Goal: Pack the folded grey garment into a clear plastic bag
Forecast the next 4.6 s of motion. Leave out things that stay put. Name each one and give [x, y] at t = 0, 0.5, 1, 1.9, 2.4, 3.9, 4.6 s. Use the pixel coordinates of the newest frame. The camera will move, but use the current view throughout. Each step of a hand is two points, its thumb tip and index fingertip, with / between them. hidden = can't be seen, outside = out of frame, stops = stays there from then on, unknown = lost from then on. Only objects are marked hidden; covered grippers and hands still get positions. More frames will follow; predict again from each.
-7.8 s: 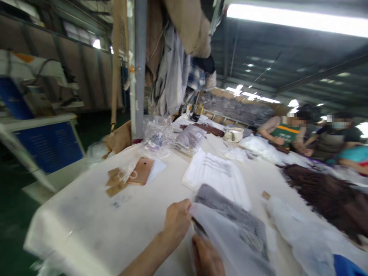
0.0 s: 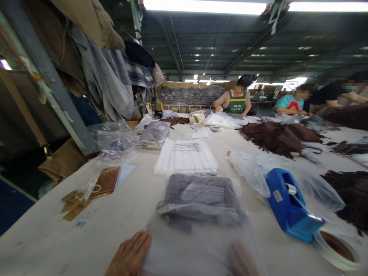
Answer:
clear plastic bag: [200, 228] [197, 231] [204, 209] [203, 206] [200, 202] [196, 201] [199, 204]
strip of clear tape: hidden hidden hidden hidden hidden [316, 231] [267, 209]
left hand: [131, 259]/[154, 236] [142, 221]/[162, 220] [158, 207]/[158, 219] [168, 187]/[164, 193] [208, 205]/[212, 189] stops
right hand: [231, 260]/[228, 243] [270, 256]/[260, 237] unknown

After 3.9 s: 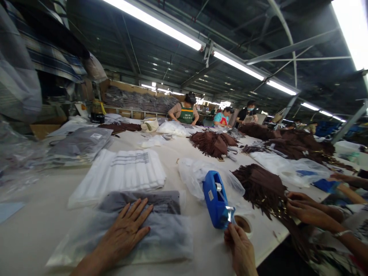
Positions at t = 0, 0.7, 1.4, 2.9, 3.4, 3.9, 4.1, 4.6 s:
folded grey garment: [138, 222] [134, 226] [141, 221] [136, 224] [132, 226] [130, 222] [123, 227] [94, 236]
clear plastic bag: [131, 230] [135, 233] [142, 230] [137, 230] [134, 232] [138, 223] [133, 229] [109, 235]
strip of clear tape: [230, 219] [201, 212] [177, 206] hidden hidden hidden hidden hidden
strip of clear tape: hidden hidden hidden hidden [228, 217] [181, 216] [159, 215] [97, 213]

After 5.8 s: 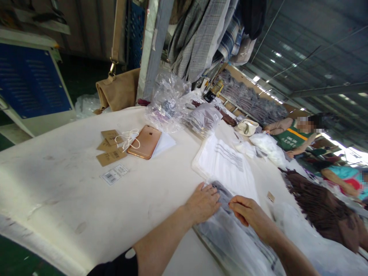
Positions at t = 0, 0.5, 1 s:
left hand: [222, 204]/[220, 199] [223, 209]/[221, 198] [217, 200]/[220, 197]
right hand: [230, 203]/[234, 214] [234, 200]/[243, 211] [228, 207]/[231, 214]

